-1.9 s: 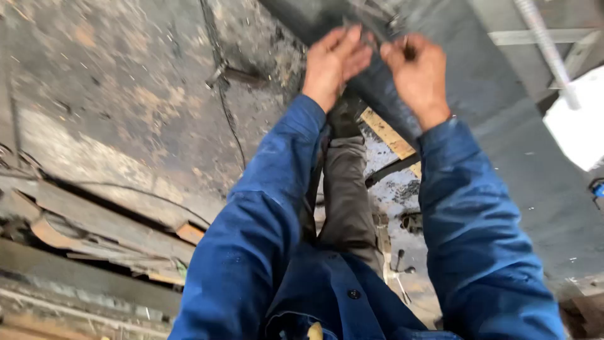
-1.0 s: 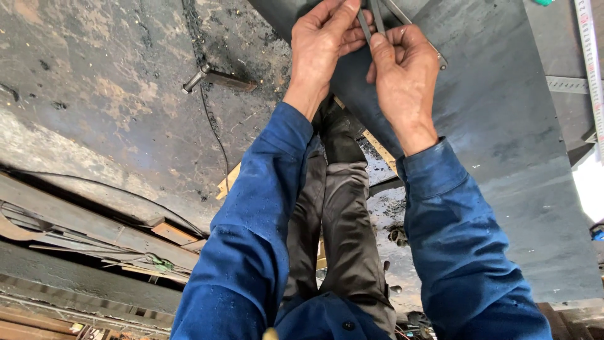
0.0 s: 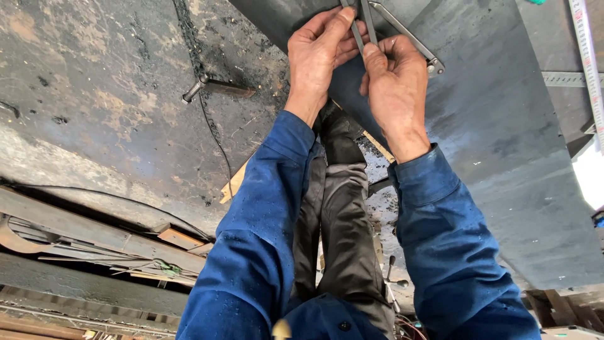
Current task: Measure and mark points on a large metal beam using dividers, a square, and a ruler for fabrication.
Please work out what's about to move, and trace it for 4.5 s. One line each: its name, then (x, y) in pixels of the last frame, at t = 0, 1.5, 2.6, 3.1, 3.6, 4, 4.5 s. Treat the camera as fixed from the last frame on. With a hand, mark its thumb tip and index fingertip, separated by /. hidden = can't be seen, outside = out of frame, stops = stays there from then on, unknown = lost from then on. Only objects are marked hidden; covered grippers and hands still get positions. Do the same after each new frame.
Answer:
dark steel dividers: (363, 28) (361, 49) (358, 54) (355, 39) (353, 31) (351, 28) (358, 21)
left hand: (346, 18)/(351, 13) (344, 18)/(346, 12) (344, 18)/(344, 15) (338, 17)/(344, 13) (337, 15)/(346, 12) (334, 9)/(345, 9) (336, 2)/(349, 12)
right hand: (370, 50)/(371, 60) (447, 77)/(450, 63) (547, 86)/(574, 78) (359, 83)/(364, 74) (355, 78)/(357, 69) (353, 76)/(353, 67) (367, 59)/(366, 53)

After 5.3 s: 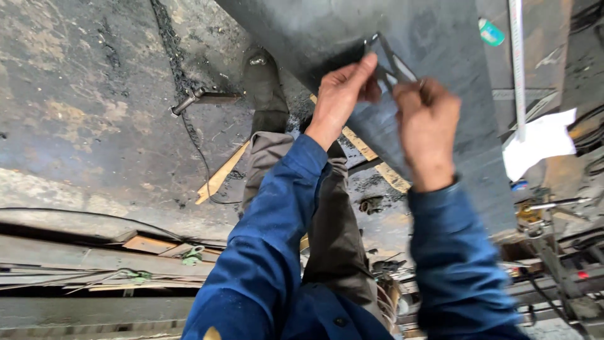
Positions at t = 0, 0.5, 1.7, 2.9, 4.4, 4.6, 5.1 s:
dark steel dividers: (392, 68) (373, 65) (375, 70) (453, 199) (448, 176) (450, 176) (441, 183)
left hand: (371, 62)/(379, 79) (366, 59)/(367, 79) (277, 191)/(267, 190) (446, 191)/(442, 185) (434, 173)/(436, 171) (436, 173)/(437, 179) (434, 172)/(427, 178)
right hand: (406, 94)/(399, 96) (382, 99)/(386, 102) (382, 81)/(366, 84) (457, 216)/(456, 211) (459, 194)/(461, 196) (459, 189)/(461, 192) (440, 203)/(459, 191)

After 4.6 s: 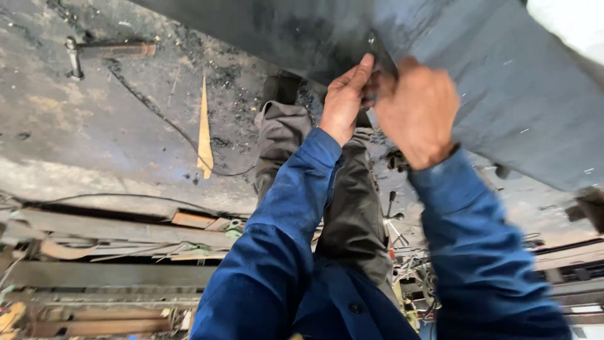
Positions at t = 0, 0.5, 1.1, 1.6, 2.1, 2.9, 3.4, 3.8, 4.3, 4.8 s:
dark steel dividers: (383, 59) (382, 79) (369, 62) (392, 101) (382, 85) (379, 83) (378, 80) (380, 77) (368, 86) (384, 65)
left hand: (366, 62)/(378, 75) (379, 66)/(376, 81) (285, 105)/(289, 119) (314, 119)/(311, 131) (369, 77)/(369, 73) (366, 77)/(365, 74) (365, 74)/(366, 71) (370, 67)/(369, 65) (369, 60)/(371, 64) (374, 89)/(377, 92)
right hand: (391, 77)/(402, 83) (371, 112)/(393, 80) (374, 71)/(364, 73) (389, 112)/(385, 122) (390, 108)/(382, 104) (385, 109)/(378, 107) (381, 107)/(375, 105) (383, 105)/(375, 108) (386, 91)/(376, 86) (389, 97)/(403, 102)

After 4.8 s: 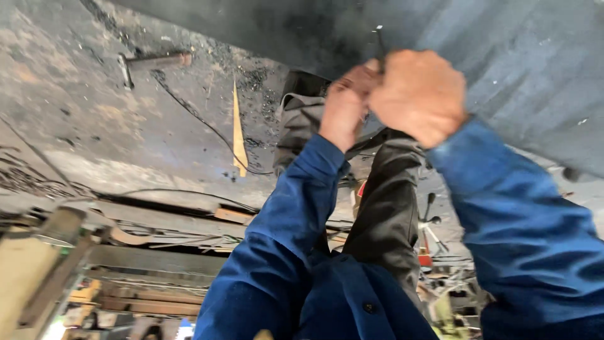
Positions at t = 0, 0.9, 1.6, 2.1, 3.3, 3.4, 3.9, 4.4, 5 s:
dark steel dividers: (381, 51) (453, 173) (557, 81) outside outside stops
left hand: (375, 77)/(378, 80) (389, 137)/(390, 131) (555, 71)/(551, 64) outside outside outside outside outside outside
right hand: (386, 84)/(404, 89) (454, 192)/(450, 184) (524, 109)/(512, 101) outside outside outside outside stops

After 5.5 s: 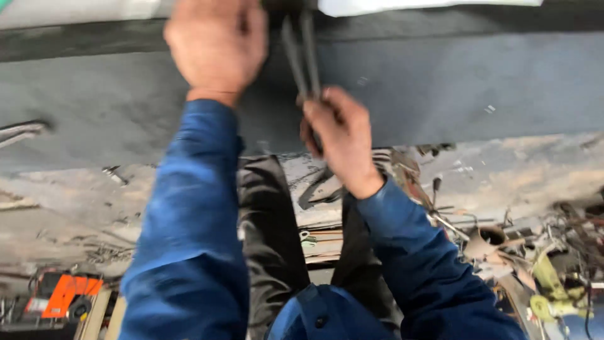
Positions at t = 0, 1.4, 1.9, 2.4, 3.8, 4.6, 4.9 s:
dark steel dividers: (305, 71) (382, 145) (364, 133) (342, 101) (356, 102) stops
silver steel dividers: (21, 132) (21, 132) (21, 132) (21, 132) (349, 142) (355, 93) (357, 89)
right hand: (311, 109)/(303, 106) (389, 167)/(391, 168) (369, 146)/(372, 143) (360, 120)/(359, 108) (347, 145)/(342, 134) (384, 106)/(379, 107) (384, 103)/(379, 105)

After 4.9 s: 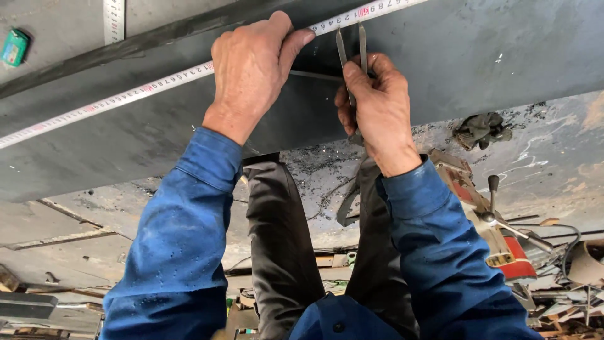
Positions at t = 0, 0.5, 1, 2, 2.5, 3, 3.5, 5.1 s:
silver steel dividers: (354, 76) (357, 74) (356, 75) (355, 72) (357, 73) outside hidden outside
white measuring tape strip: (160, 86) (160, 85) (161, 85) (162, 84) (164, 85) (97, 75) (95, 53) (100, 25)
left hand: (307, 31)/(277, 46) (308, 32)/(278, 43) (308, 32)/(277, 43) (309, 31)/(275, 46) (311, 31)/(280, 45) outside outside outside
right hand: (351, 67)/(349, 71) (353, 63)/(350, 68) (351, 64)/(349, 67) (351, 64)/(349, 67) (353, 64)/(350, 70) outside outside (451, 45)/(460, 15)

